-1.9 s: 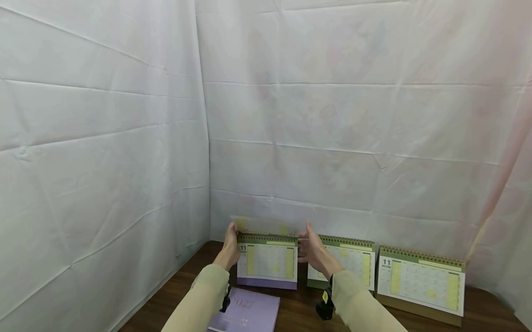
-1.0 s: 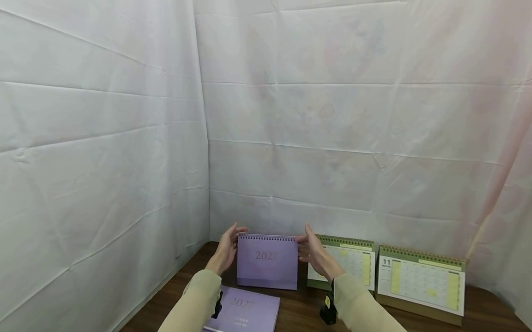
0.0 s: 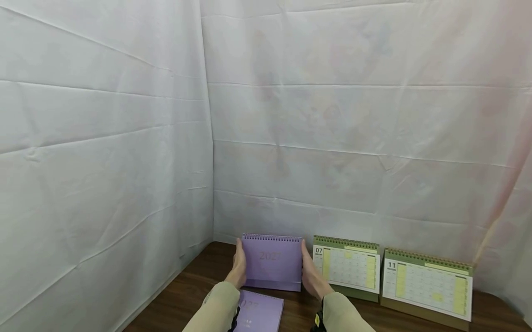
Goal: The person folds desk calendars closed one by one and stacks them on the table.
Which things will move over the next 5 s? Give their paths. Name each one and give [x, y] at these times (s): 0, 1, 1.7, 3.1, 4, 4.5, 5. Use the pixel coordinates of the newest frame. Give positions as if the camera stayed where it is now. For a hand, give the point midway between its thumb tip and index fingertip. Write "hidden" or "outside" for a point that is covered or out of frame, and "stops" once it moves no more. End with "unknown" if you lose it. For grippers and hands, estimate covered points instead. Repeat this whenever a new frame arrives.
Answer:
purple desk calendar: [272, 264] [272, 260] [277, 261] [320, 280] [337, 289] [341, 291] [344, 289]
left hand: [236, 246] [238, 238] [242, 236] [278, 252] [297, 257] [311, 279] [313, 279]
right hand: [304, 243] [303, 241] [310, 242] [355, 264] [367, 279] [374, 288] [376, 282]

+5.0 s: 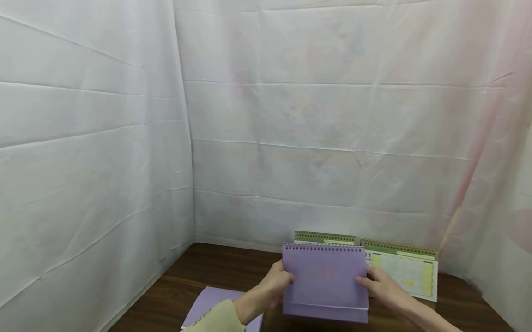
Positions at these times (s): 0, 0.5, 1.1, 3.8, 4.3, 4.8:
purple desk calendar: [325, 283] [326, 282] [328, 284] [329, 312] [330, 316] [330, 320]
left hand: [295, 275] [293, 277] [291, 280] [292, 310] [297, 313] [296, 312]
right hand: [354, 274] [355, 275] [357, 275] [363, 317] stops

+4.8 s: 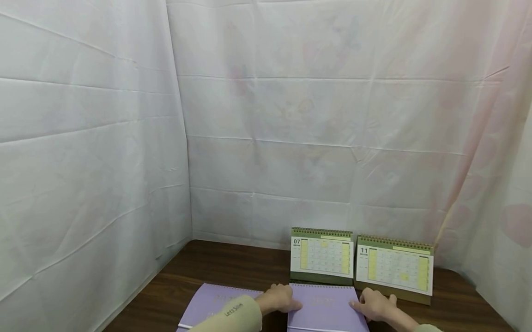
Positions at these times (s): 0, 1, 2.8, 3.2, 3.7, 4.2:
left hand: [293, 308] [322, 302] [295, 290] [288, 285] [285, 286] [279, 280]
right hand: [357, 312] [328, 324] [362, 305] [360, 304] [358, 306] [351, 299]

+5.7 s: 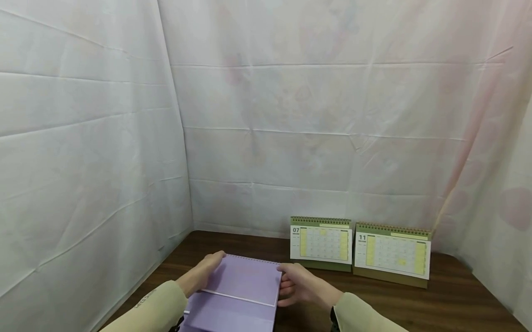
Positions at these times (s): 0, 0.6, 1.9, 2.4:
purple desk calendar: [238, 292] [224, 299] [227, 303] [237, 304]
left hand: [218, 260] [202, 267] unknown
right hand: [277, 279] [262, 283] [261, 286] [281, 241]

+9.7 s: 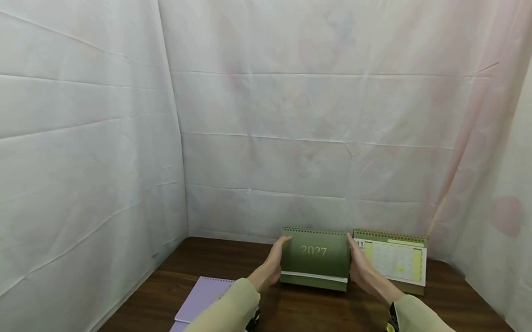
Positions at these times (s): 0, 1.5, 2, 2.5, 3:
green desk calendar: [314, 259] [321, 272] [318, 269] [319, 269] [317, 278]
left hand: [286, 239] [287, 257] stops
right hand: [352, 237] [348, 260] [352, 258] [350, 257] [348, 264]

